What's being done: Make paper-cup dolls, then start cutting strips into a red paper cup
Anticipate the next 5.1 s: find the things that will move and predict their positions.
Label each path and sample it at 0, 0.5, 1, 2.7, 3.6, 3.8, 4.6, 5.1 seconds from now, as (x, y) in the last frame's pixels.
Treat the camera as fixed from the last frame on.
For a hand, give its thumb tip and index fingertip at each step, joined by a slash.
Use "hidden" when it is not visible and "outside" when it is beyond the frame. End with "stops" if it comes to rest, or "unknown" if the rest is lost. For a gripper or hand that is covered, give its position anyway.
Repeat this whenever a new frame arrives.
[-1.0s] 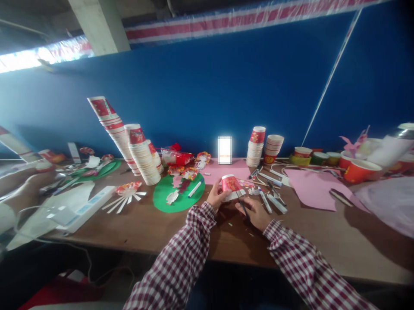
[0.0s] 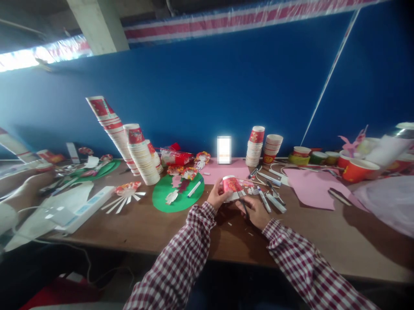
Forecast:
red and white paper cup with cut strips: (232, 188) (227, 186) (228, 191) (231, 190) (229, 187) (225, 187) (216, 181) (218, 179)
dark-handled scissors: (243, 202) (241, 206) (248, 197) (248, 196) (242, 196) (243, 196) (238, 208) (238, 210)
left hand: (232, 191)/(223, 177) (227, 186)/(219, 176) (222, 182)/(232, 189) (220, 181)/(229, 177) (225, 184)/(227, 177) (221, 182)/(225, 178) (211, 178)/(217, 176) (217, 179)/(217, 177)
right hand: (236, 204)/(236, 205) (234, 207)/(233, 206) (240, 198)/(245, 186) (243, 196)/(244, 184) (237, 201)/(235, 188) (238, 200)/(237, 188) (232, 213)/(230, 202) (232, 212)/(228, 204)

